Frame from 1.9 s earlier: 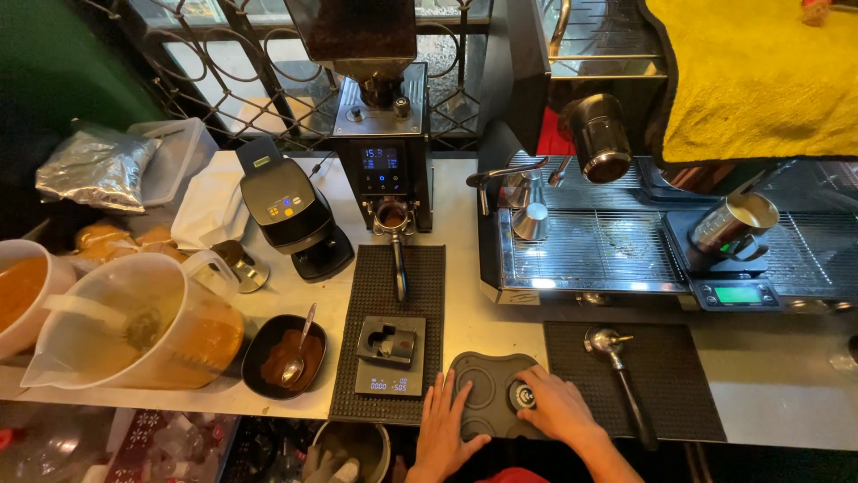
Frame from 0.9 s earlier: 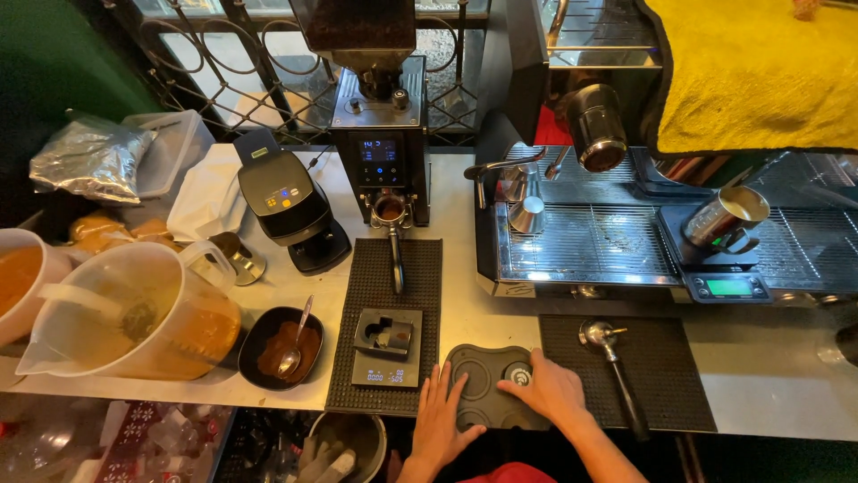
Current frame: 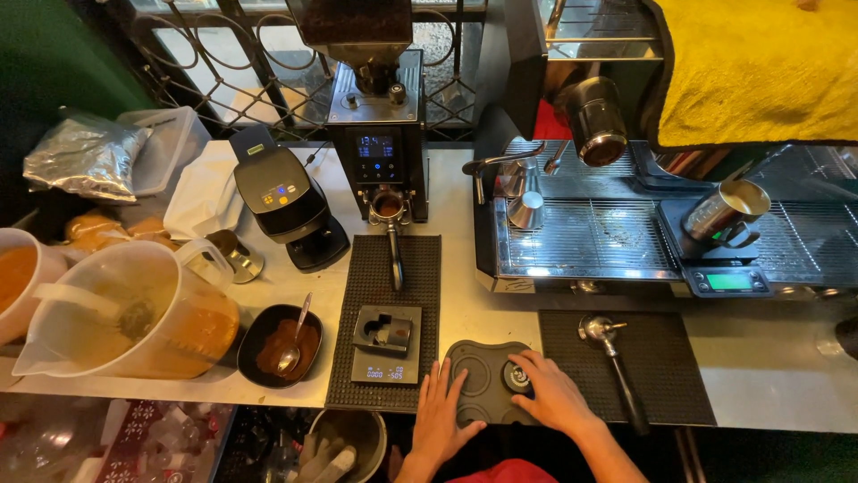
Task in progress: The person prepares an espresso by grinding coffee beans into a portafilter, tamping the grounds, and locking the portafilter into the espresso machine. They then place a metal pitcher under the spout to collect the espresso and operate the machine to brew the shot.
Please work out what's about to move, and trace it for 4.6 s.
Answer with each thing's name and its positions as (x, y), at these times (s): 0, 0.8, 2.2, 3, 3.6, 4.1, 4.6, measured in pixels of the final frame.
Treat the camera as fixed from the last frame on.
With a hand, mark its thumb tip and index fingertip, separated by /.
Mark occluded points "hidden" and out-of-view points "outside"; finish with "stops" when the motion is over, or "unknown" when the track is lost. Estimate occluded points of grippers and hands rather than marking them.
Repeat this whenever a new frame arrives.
left hand: (485, 423)/(466, 370) (485, 422)/(466, 370) (484, 423)/(466, 370) (497, 407)/(481, 358) (496, 401)/(482, 356) (496, 401)/(481, 356) (477, 419)/(469, 374)
right hand: (513, 396)/(511, 356) (495, 371)/(535, 355) (487, 377)/(498, 343) (484, 379)/(495, 344) (488, 366)/(495, 337) (490, 364)/(491, 346) (473, 364)/(482, 333)

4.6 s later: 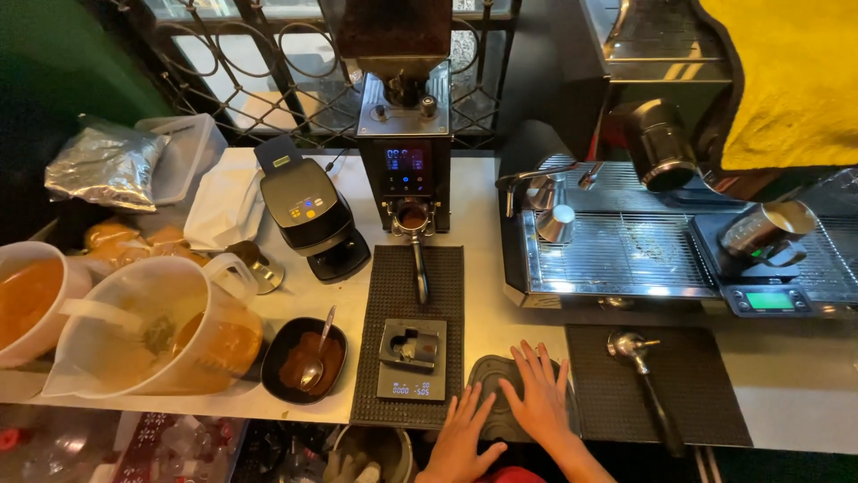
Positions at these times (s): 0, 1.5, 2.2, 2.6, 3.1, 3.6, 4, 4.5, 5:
left hand: (508, 441)/(497, 393) (369, 400)/(372, 364) (367, 392)/(372, 360) stops
right hand: (500, 382)/(508, 350) (453, 384)/(455, 357) stops

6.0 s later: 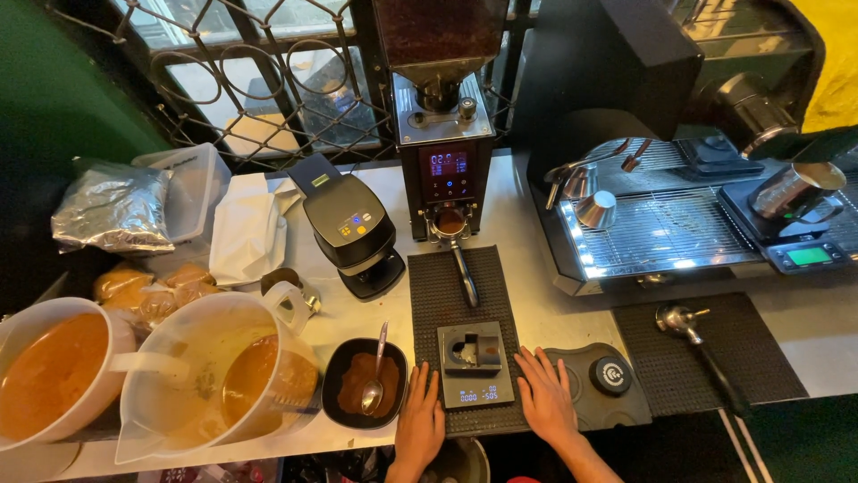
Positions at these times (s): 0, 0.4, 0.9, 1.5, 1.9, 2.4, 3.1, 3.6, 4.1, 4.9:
black-handled portafilter with coffee basket: (454, 244) (454, 244) (454, 244) (454, 244) (454, 244) (452, 243) (453, 241) (481, 279) (498, 345) (496, 346)
metal dosing ring: (449, 221) (449, 221) (449, 221) (449, 221) (449, 221) (449, 220) (449, 218) (468, 257) (472, 339) (467, 346)
right hand: (519, 378)/(513, 354) (519, 378)/(514, 355) (519, 379)/(514, 355) (519, 379)/(513, 355) (515, 317)/(510, 309) (458, 264)/(456, 262) (459, 259)/(452, 263) (490, 290)/(482, 298) (515, 339)/(524, 357) (529, 409)/(524, 380)

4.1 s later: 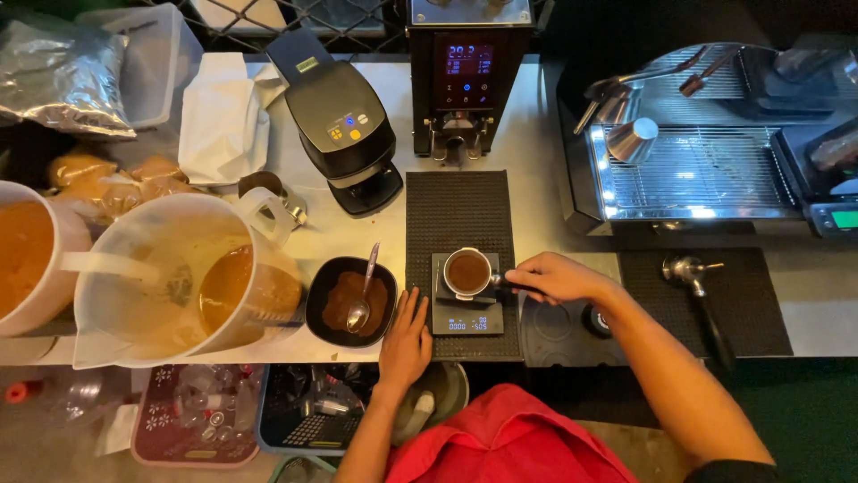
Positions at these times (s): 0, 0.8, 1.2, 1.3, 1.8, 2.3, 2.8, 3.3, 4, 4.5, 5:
black bowl of coffee grounds: (351, 302) (351, 302) (351, 302) (351, 302) (350, 321) (430, 362) (457, 360) (462, 353) (394, 334) (439, 339) (360, 319)
metal spoon: (363, 293) (363, 293) (363, 293) (363, 293) (363, 293) (453, 345) (498, 360) (495, 350) (530, 287) (487, 354) (394, 315)
left hand: (422, 327)/(427, 298) (422, 328)/(427, 298) (406, 350)/(413, 335) (378, 355)/(370, 348) (345, 361)/(308, 343) (407, 401)/(369, 342) (427, 396)/(395, 336) (435, 391)/(400, 328) (372, 373)/(328, 333) (414, 376)/(372, 324) (347, 350)/(320, 342)
right hand: (512, 274)/(518, 294) (514, 342)/(513, 314) (519, 333)/(513, 326) (507, 335)/(498, 332) (446, 353)/(438, 331) (477, 322)/(472, 308) (527, 349)/(508, 348) (523, 321)/(510, 327) (554, 311)/(547, 286) (515, 343)/(505, 321) (495, 257)/(508, 270)

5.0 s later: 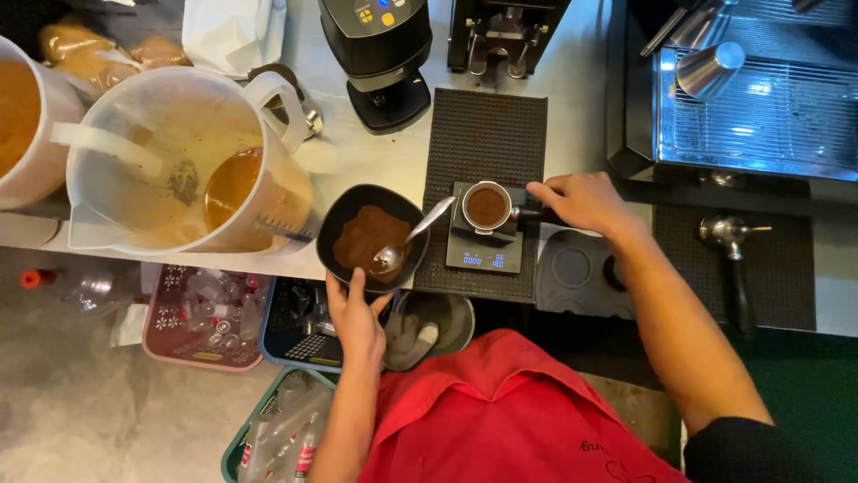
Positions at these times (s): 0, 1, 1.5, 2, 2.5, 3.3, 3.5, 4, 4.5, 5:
black-handled portafilter with coffee basket: (516, 211) (557, 342) (565, 341) (573, 338) (579, 336) (579, 334) (580, 333) (579, 336) (586, 304) (424, 121)
metal dosing ring: (487, 205) (569, 314) (590, 281) (583, 270) stops
round black coffee distributor: (615, 272) (615, 272) (615, 272) (632, 268) (605, 322) (599, 319) (609, 320) (652, 282) (663, 292) hidden
metal spoon: (408, 239) (378, 218) stops
left hand: (357, 266)/(329, 256) (588, 331)/(601, 286) (605, 313)/(613, 254) (617, 296)/(636, 252) (588, 348)/(605, 303) (585, 338)/(597, 308) (591, 344)/(602, 329) (637, 306)/(659, 275) (588, 292)/(565, 242) (454, 293)/(432, 262)
right hand: (527, 186)/(536, 203) (565, 363)/(551, 378) (573, 356)/(562, 373) (582, 356)/(574, 374) (590, 356)/(579, 376) (588, 355)/(580, 374) (590, 354)/(582, 374) (587, 355)/(580, 373) (589, 330)/(602, 361) (425, 146)/(441, 152)

